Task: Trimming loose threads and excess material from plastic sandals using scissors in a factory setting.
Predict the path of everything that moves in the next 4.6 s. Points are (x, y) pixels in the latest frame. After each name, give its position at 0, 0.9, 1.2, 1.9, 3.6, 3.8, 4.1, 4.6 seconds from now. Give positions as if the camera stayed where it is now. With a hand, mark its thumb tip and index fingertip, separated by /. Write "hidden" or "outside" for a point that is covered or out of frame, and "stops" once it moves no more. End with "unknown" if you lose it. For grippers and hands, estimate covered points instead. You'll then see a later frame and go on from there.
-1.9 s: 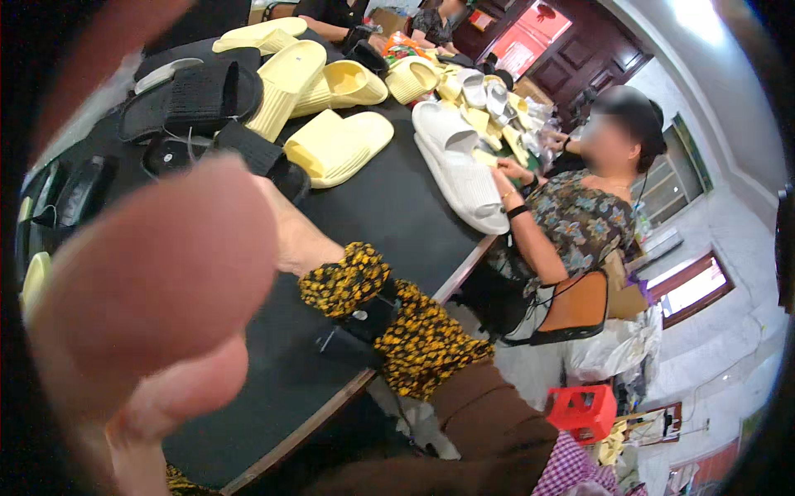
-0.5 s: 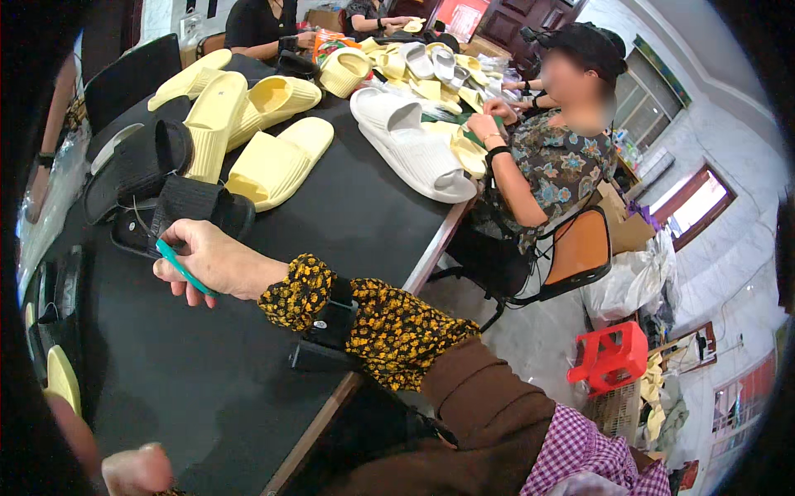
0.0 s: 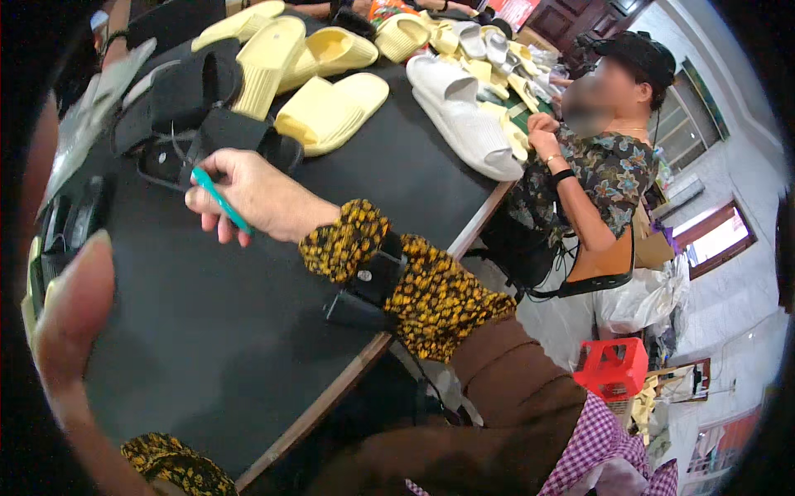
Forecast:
teal-handled scissors: (207, 186) (203, 196) (214, 189) (214, 205) (206, 213) (211, 213) (214, 215) (203, 228)
left hand: (114, 357)/(77, 285) (122, 403)/(89, 346) (124, 411)/(96, 355) (121, 416)/(103, 373) unknown
right hand: (188, 199)/(198, 191) (187, 208)/(195, 199) (192, 204)/(200, 190) (196, 220)/(200, 201) (190, 228)/(195, 211) (192, 230)/(197, 214) (198, 231)/(202, 216) (192, 249)/(192, 227)

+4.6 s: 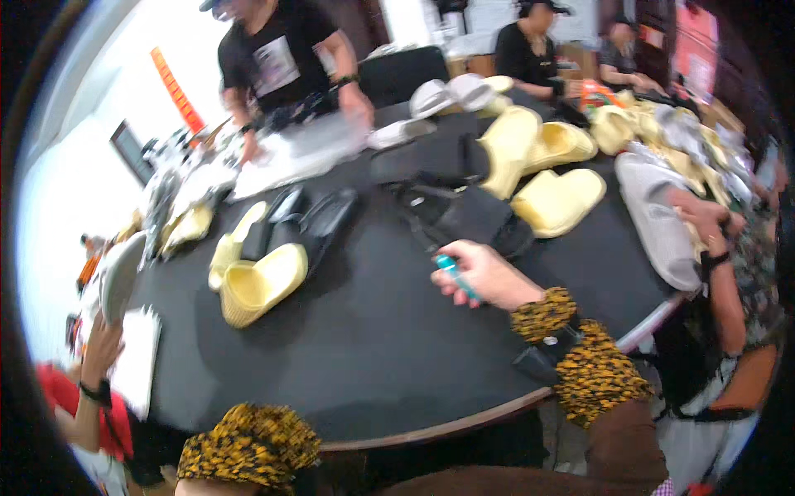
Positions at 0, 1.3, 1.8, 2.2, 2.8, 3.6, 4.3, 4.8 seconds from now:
teal-handled scissors: (447, 265) (428, 270) (431, 269) (432, 269) (434, 269) (448, 238) (456, 238) (453, 242)
light grey ribbed sandal: hidden (224, 265) (230, 266) (237, 279) (252, 269) (329, 308) (341, 316) (341, 316)
light grey ribbed sandal: hidden hidden (213, 231) (200, 257) (196, 277) (376, 244) (385, 252) (385, 252)
right hand: (437, 277)/(437, 261) (426, 279)/(423, 265) (424, 280)/(423, 264) (425, 281)/(424, 264) (427, 280)/(424, 267) (438, 243)/(437, 227) (446, 243)/(445, 232) (443, 250)/(442, 239)

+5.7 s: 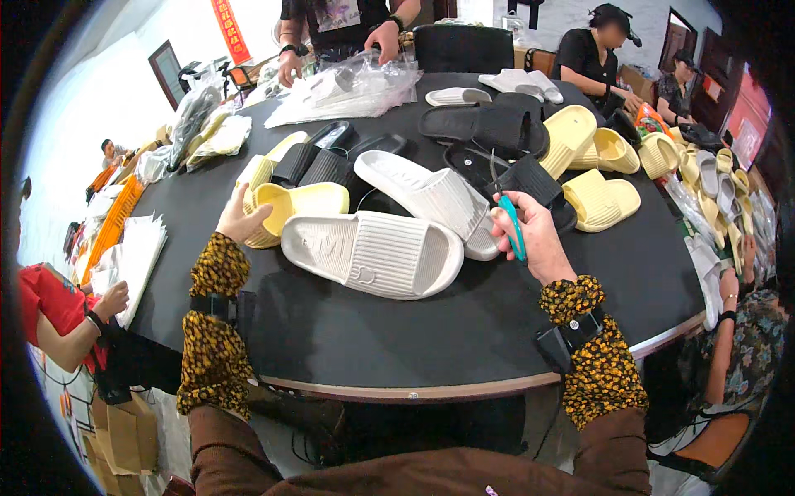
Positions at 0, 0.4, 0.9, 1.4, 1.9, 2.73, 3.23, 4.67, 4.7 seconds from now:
teal-handled scissors: (507, 208) (520, 202) (559, 181) (560, 178) (561, 177) (523, 267) (575, 273) (610, 253) (610, 254)
light grey ribbed sandal: (373, 254) (411, 288) (505, 321) (509, 302) (523, 288) (553, 233) (566, 232) (618, 214) (618, 216)
light grey ribbed sandal: (429, 202) (429, 202) (429, 202) (429, 202) (429, 202) (429, 202) (511, 192) (563, 177) (565, 178)
yellow ribbed sandal: (293, 208) (333, 240) (442, 273) (472, 246) (467, 243) (467, 243) (516, 250) (563, 227) (562, 229)
yellow ribbed sandal: (263, 167) (250, 201) (321, 231) (363, 217) (383, 229) (347, 227) (462, 222) (529, 175) (530, 176)
left hand: (266, 206)/(249, 182) (306, 239)/(293, 216) (432, 262)/(416, 219) (464, 259)/(450, 213) (454, 380)/(492, 338) (343, 265)/(330, 202) (457, 267)/(467, 187) (521, 214)/(526, 155) (519, 214)/(525, 154)
right hand: (498, 209)/(496, 201) (506, 207)/(508, 194) (543, 179)/(546, 163) (549, 172)/(558, 162) (554, 170)/(563, 160) (522, 280)/(533, 249) (569, 281)/(577, 246) (608, 257)/(615, 238) (605, 258)/(614, 239)

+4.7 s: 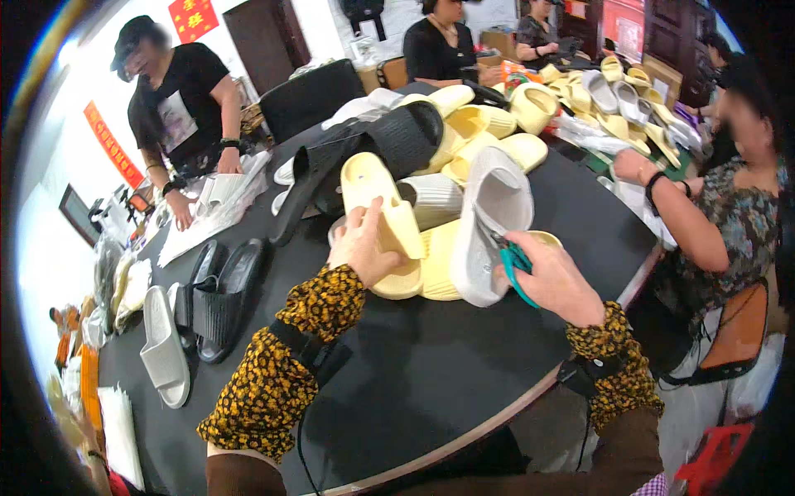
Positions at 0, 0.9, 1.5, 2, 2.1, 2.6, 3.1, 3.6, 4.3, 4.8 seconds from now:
teal-handled scissors: (512, 257) (590, 228) (496, 259) (303, 322) (309, 310) (338, 265) (331, 279) (330, 285) (318, 320) (316, 350)
light grey ribbed sandal: (493, 223) (553, 192) (529, 212) stops
light grey ribbed sandal: (427, 200) (409, 227) (390, 240) stops
yellow ribbed sandal: (443, 260) (525, 234) (518, 243) (509, 254) stops
yellow ribbed sandal: (383, 224) (441, 216) (405, 254) stops
light grey ribbed sandal: hidden hidden (150, 351) (157, 336) (165, 327) (264, 325) (178, 309) (205, 342) (195, 335) (188, 317)
light grey ribbed sandal: (164, 348) (164, 348) (164, 348) (164, 348) (183, 382) (259, 385) (243, 394) (243, 394) (255, 370) (243, 355)
left hand: (399, 261)/(376, 196) (490, 241)/(446, 183) (222, 290)/(210, 273) (164, 342)/(153, 337) (163, 324)/(161, 328) (252, 303)/(248, 315) (165, 301)/(171, 322) (184, 339)/(190, 350) (232, 356)/(227, 318) (225, 353)/(209, 312)
right hand: (508, 264)/(510, 237) (584, 225)/(588, 202) (477, 268)/(474, 227) (301, 342)/(295, 304) (298, 328)/(295, 291) (318, 277)/(328, 255) (317, 294)/(324, 270) (316, 300)/(324, 277) (304, 338)/(298, 300) (319, 367)/(310, 334)

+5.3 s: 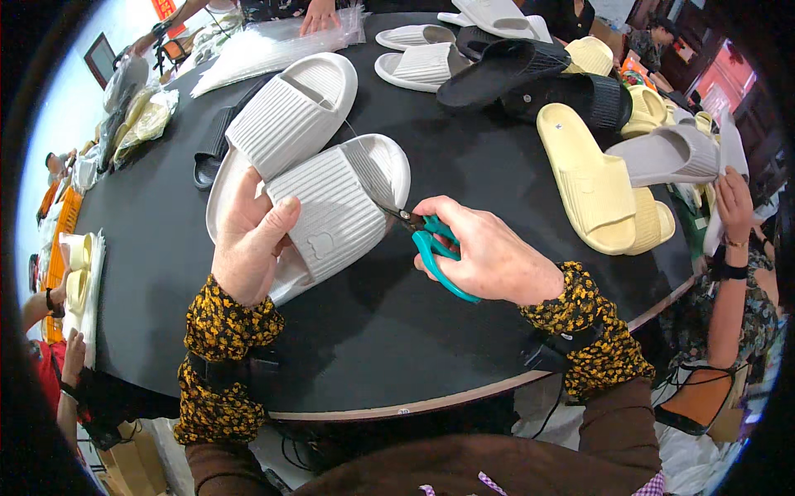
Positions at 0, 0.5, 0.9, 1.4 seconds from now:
light grey ribbed sandal: (281, 136) (295, 134) (296, 137) (303, 140)
light grey ribbed sandal: (333, 213) (341, 218) (338, 220) (343, 227)
left hand: (295, 196)/(284, 150) (307, 205)/(292, 153) (312, 210)/(288, 159) (323, 218)/(300, 164)

